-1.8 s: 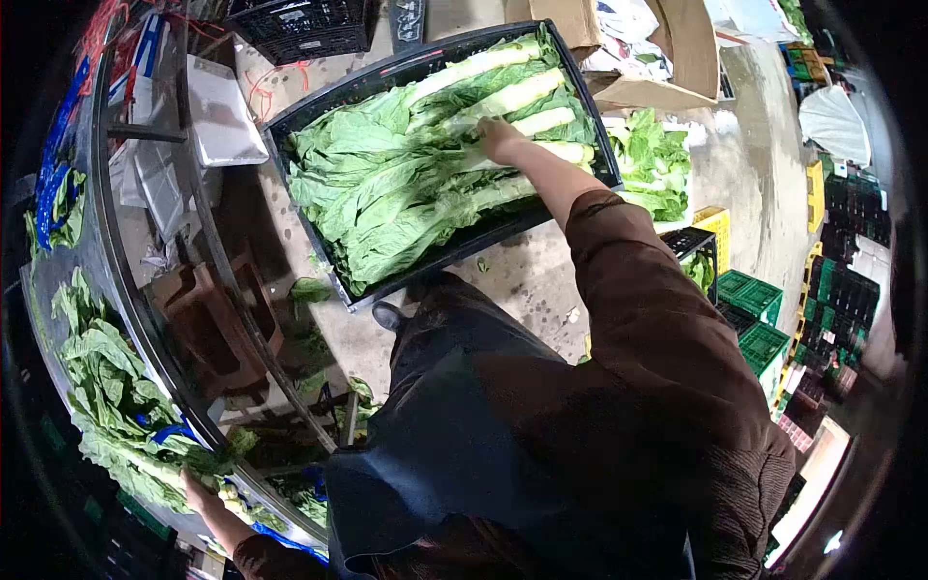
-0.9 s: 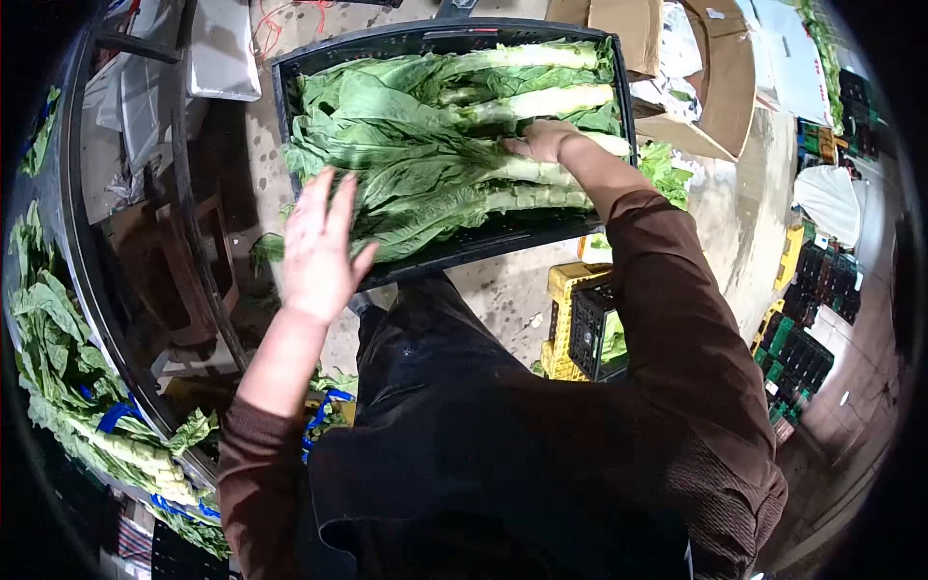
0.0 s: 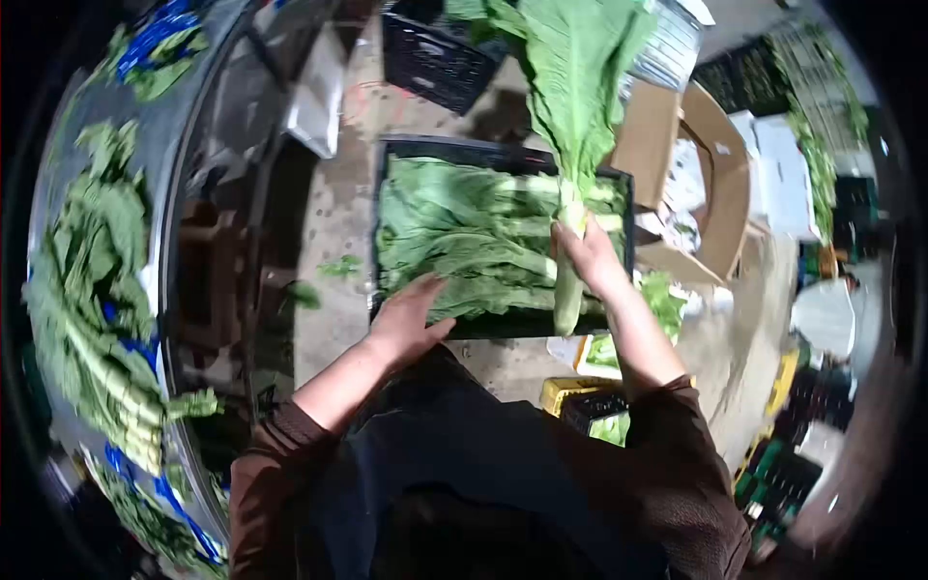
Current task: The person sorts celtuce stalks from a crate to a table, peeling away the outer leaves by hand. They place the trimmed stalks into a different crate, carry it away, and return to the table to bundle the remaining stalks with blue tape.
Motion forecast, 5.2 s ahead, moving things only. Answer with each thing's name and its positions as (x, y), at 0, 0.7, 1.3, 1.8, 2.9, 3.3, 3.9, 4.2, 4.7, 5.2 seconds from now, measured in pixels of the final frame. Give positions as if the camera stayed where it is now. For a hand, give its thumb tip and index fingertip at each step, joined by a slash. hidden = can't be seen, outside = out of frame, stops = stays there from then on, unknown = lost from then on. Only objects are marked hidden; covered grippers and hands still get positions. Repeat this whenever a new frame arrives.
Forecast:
slender celtuce stalk with leaves: (571, 181) (61, 291) (81, 289) stops
celtuce stalk with broad pale leaves: (84, 352) (66, 347) hidden (225, 254) (499, 232) (477, 229) (506, 234) stops
left hand: (449, 324)/(442, 278) (143, 396)/(128, 403) (125, 456)/(104, 440) (231, 424)/(193, 368) (408, 379)/(401, 360) (400, 401)/(394, 381) (387, 389)/(380, 370) (384, 394)/(373, 376) (385, 396)/(373, 377) (377, 401)/(370, 383)
right hand: (554, 229)/(557, 216) (74, 333)/(76, 297) unknown

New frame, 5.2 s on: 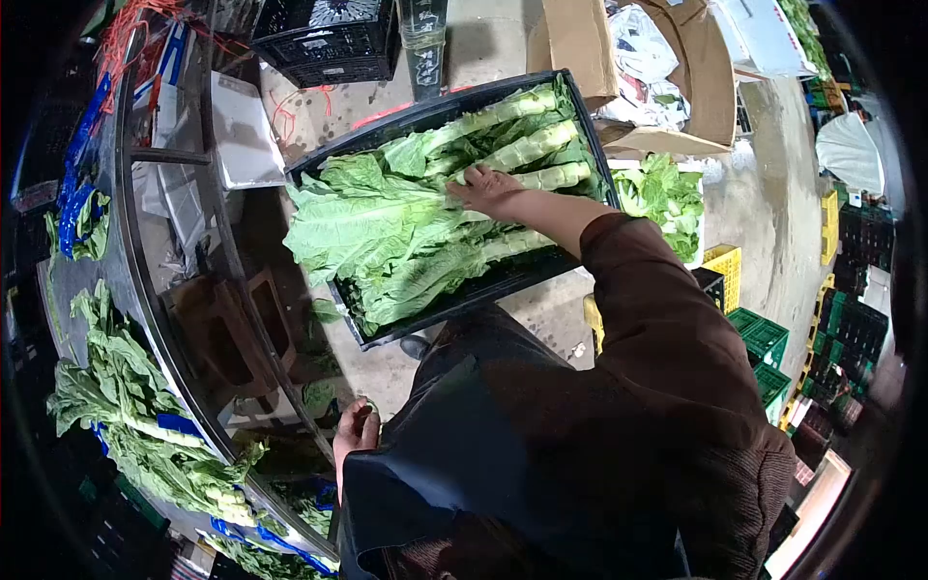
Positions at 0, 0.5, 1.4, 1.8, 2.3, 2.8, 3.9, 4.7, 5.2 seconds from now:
celtuce stalk with broad pale leaves: (450, 199) (445, 169) (430, 169) stops
left hand: (372, 416)/(363, 400) (383, 402)/(372, 384) (391, 403)/(378, 388) (400, 406)/(386, 390) (375, 222)/(344, 202) (375, 213)/(344, 201) (381, 412)/(374, 400) (351, 443)/(358, 439) (368, 453)/(367, 447)
right hand: (462, 207)/(449, 181) (461, 169)/(450, 160) (356, 210)/(336, 196) (356, 209)/(346, 180) (509, 136)/(519, 105) (509, 133)/(517, 106) (473, 254)/(472, 225) (485, 314)/(478, 301) (501, 176)/(494, 164)

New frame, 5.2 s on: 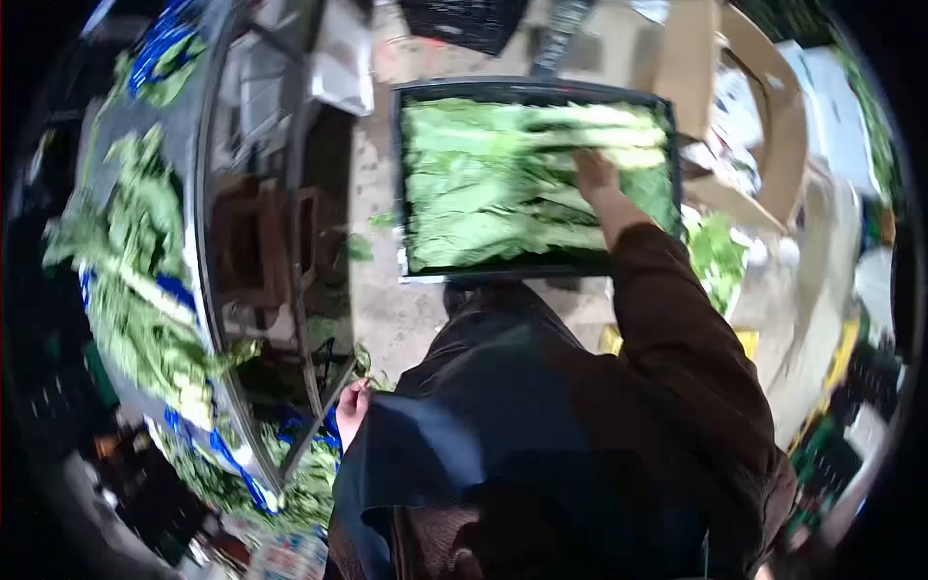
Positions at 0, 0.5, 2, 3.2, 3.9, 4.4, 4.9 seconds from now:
slender celtuce stalk with leaves: (128, 275) (128, 275) hidden (232, 294) (255, 410) (246, 395) (242, 383)
celtuce stalk with broad pale leaves: (529, 141) (529, 141) (577, 170) (512, 132) (535, 125) (541, 121) (541, 121)
left hand: (365, 389)/(367, 382) (207, 339)/(197, 340) (290, 245)/(282, 215) (249, 277)/(257, 275) (269, 396)/(279, 394) (260, 377)/(273, 376) (249, 362)/(259, 362)
right hand: (584, 173)/(581, 161) (578, 169)/(573, 147) (596, 215)/(609, 191) (564, 215)/(578, 174) (589, 141)/(583, 119) (556, 208)/(558, 183) (558, 243)/(558, 225)

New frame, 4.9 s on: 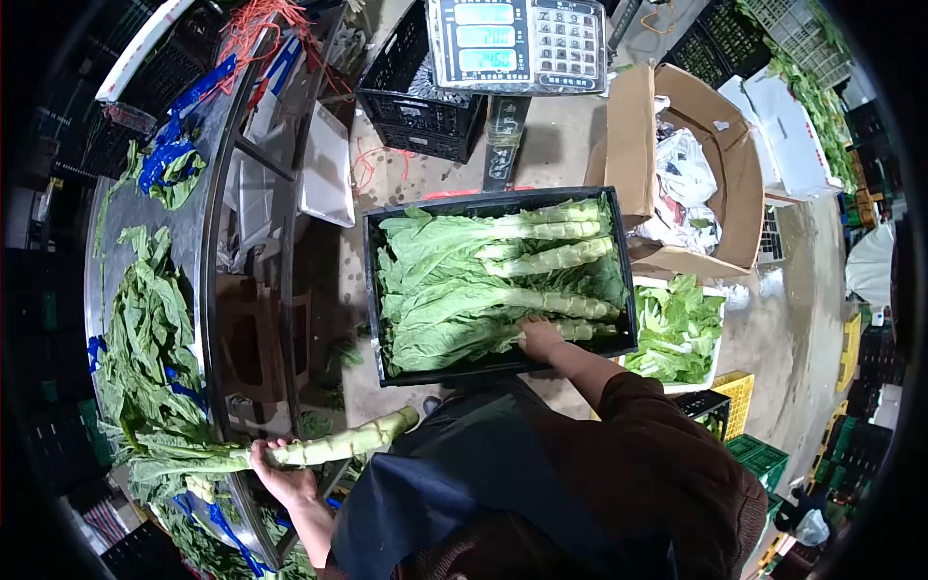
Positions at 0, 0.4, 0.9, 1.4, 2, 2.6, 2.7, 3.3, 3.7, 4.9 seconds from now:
slender celtuce stalk with leaves: (246, 458) (238, 479) (214, 496) (104, 371) (112, 345) stops
thick celtuce stalk with leaves: hidden hidden hidden (156, 488) (149, 482) (145, 529) (147, 541) (154, 516) (154, 516) (129, 513)
left hand: (252, 444)/(260, 445) (252, 464)/(254, 460) (220, 481)/(224, 478) (175, 480)/(175, 480) (180, 494)/(183, 485) (174, 551)/(174, 538) (186, 563)/(183, 548) (205, 530)/(196, 538) (200, 527)/(193, 536) (189, 558)/(178, 529)
right hand: (519, 341)/(518, 324) (520, 327)/(521, 322) (363, 379)/(352, 359) (172, 414)/(175, 398) (163, 465)/(147, 458) (187, 481)/(170, 467) (187, 481)/(170, 468) (146, 517)/(150, 503) (138, 502)/(147, 505) (125, 500)/(134, 514)

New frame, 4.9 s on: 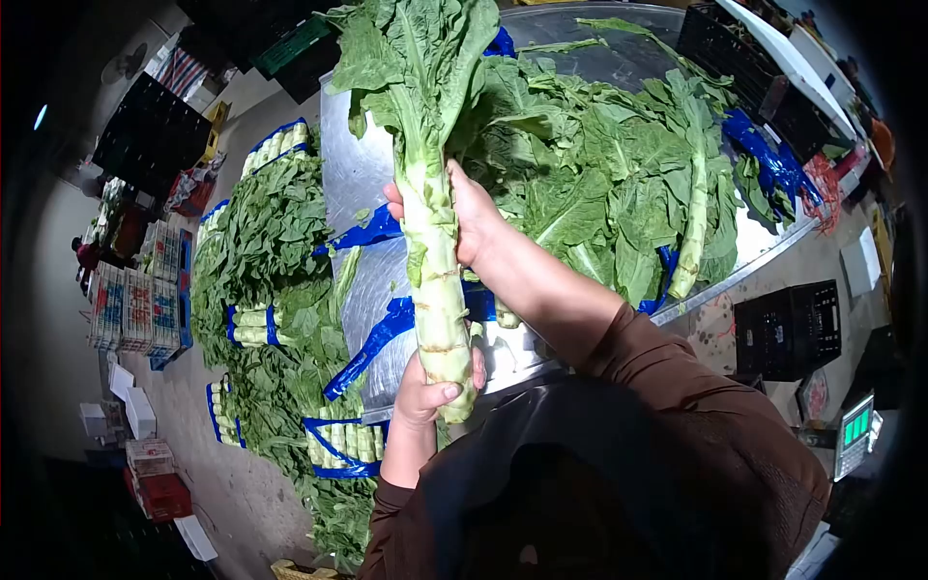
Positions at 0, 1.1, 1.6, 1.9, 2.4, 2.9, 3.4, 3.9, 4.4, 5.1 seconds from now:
thick celtuce stalk with leaves: (423, 174) (445, 214) (465, 212) (475, 205) (407, 199) (458, 201) (468, 181) (426, 163) (477, 168) (774, 418)
left hand: (457, 390)/(465, 321) (443, 367)/(404, 330) (456, 380)/(418, 341) (481, 378)/(442, 336) (474, 346)/(434, 317) (499, 368)/(484, 327) (492, 335)/(448, 307) (509, 352)/(507, 318) (464, 403)/(510, 357) (666, 509)/(670, 492)
right hand: (433, 153)/(396, 175) (524, 156)/(533, 160) (474, 192)/(477, 202) (495, 192)/(485, 199) (531, 132)/(508, 152) (451, 191)/(433, 210) (471, 156)/(486, 171) (528, 112)/(512, 133) (562, 256)/(543, 254) (791, 458)/(784, 448)

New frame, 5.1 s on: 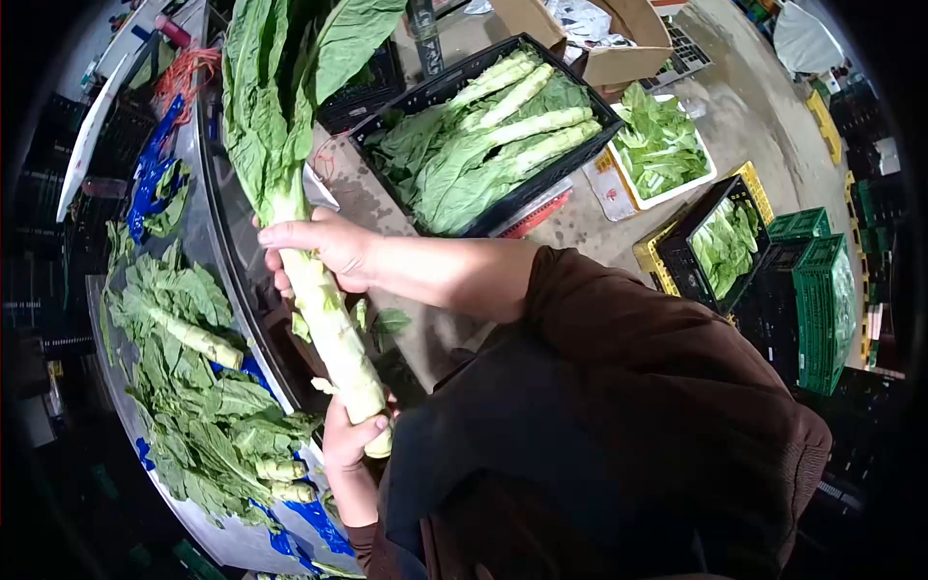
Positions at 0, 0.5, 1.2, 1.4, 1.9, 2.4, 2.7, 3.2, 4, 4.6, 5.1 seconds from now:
celtuce stalk with broad pale leaves: (457, 99) (457, 99) (457, 99) (457, 99) (457, 99) (457, 99) (463, 107) (463, 79) (435, 179) (401, 234) (411, 236)
thick celtuce stalk with leaves: (287, 217) (450, 119) (485, 148) stops
left hand: (386, 418)/(382, 388) (485, 142)/(467, 115) (463, 180)/(437, 161) (462, 162)/(438, 146) (453, 194)/(417, 171) (461, 193)/(429, 168) (465, 200)/(436, 174) (458, 191)/(426, 172) (483, 132)/(464, 121) (425, 184)/(425, 182) (434, 192)/(437, 190)
right hand: (264, 236)/(267, 246) (481, 111)/(457, 84) (500, 131)/(483, 118) (517, 126)/(504, 110) (538, 154)/(525, 140) (500, 88)/(495, 84) (482, 87)/(477, 86) (499, 66)/(483, 52) (487, 153)/(469, 137) (505, 135)/(492, 117) (499, 121)/(494, 119)

